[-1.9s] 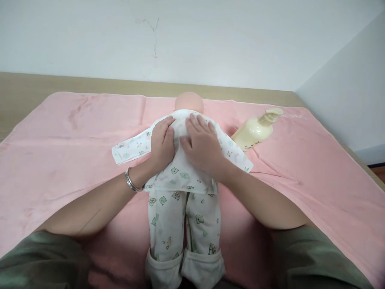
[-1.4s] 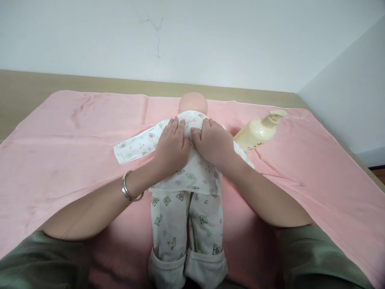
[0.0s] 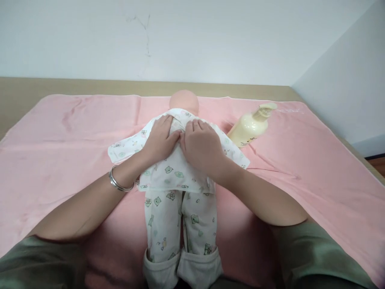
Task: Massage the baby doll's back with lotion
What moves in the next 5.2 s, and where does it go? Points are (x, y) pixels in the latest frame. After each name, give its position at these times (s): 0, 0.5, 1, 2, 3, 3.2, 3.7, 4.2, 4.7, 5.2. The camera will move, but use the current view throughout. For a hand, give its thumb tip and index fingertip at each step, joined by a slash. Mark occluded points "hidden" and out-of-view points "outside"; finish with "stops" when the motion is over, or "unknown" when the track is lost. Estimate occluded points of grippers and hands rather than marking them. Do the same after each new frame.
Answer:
left hand: (177, 129)/(176, 119) (178, 128)/(174, 116) (178, 128)/(174, 116) (173, 123)/(175, 118) (177, 126)/(177, 122) (178, 128)/(179, 124) (178, 128)/(178, 121) (176, 124)/(180, 127) (178, 128)/(179, 118) (176, 126)/(179, 118)
right hand: (183, 133)/(188, 123) (186, 123)/(193, 115) (185, 124)/(192, 113) (182, 129)/(187, 119) (183, 123)/(191, 114) (184, 123)/(191, 114) (187, 125)/(189, 118) (180, 136)/(185, 123) (185, 127)/(190, 118) (182, 130)/(189, 113)

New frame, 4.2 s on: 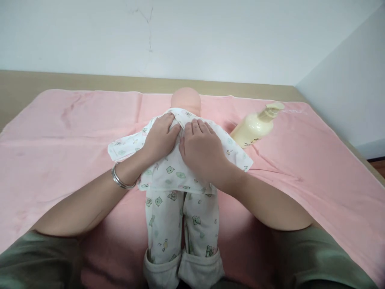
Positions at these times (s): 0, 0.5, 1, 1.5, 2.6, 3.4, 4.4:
left hand: (178, 122)/(182, 126) (180, 126)/(182, 117) (178, 125)/(181, 116) (178, 125)/(180, 115) (178, 126)/(177, 118) (183, 133)/(181, 125) (178, 125)/(182, 126)
right hand: (183, 135)/(188, 121) (187, 126)/(193, 117) (184, 129)/(192, 112) (184, 129)/(191, 111) (185, 128)/(190, 114) (191, 123)/(197, 125) (185, 133)/(192, 128)

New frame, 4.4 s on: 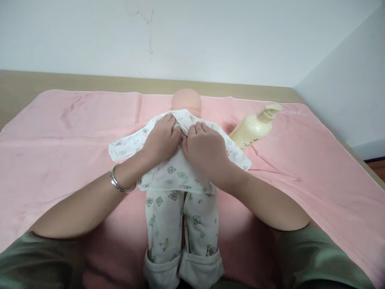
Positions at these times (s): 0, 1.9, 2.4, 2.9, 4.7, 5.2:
baby doll in white patterned pajamas: (182, 169) (182, 169) (182, 169) (182, 170) (193, 173) (193, 173)
left hand: (178, 125)/(182, 127) (174, 126)/(179, 117) unknown
right hand: (185, 133)/(192, 128) (184, 130)/(182, 110) (186, 129)/(179, 112) (191, 127)/(182, 107) (274, 100)/(279, 50) (253, 79)/(248, 76)

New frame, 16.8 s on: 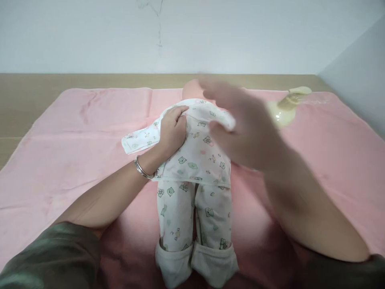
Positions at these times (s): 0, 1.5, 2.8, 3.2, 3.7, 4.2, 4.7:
baby doll in white patterned pajamas: (194, 160) (202, 163) (204, 164) (204, 163) (200, 161) (202, 164) (205, 171)
left hand: (182, 115)/(191, 110) (180, 116)/(188, 109) (184, 117)/(189, 108) (180, 118)/(189, 109) (179, 118)/(187, 110) (179, 119)/(187, 110) (191, 122)/(193, 110)

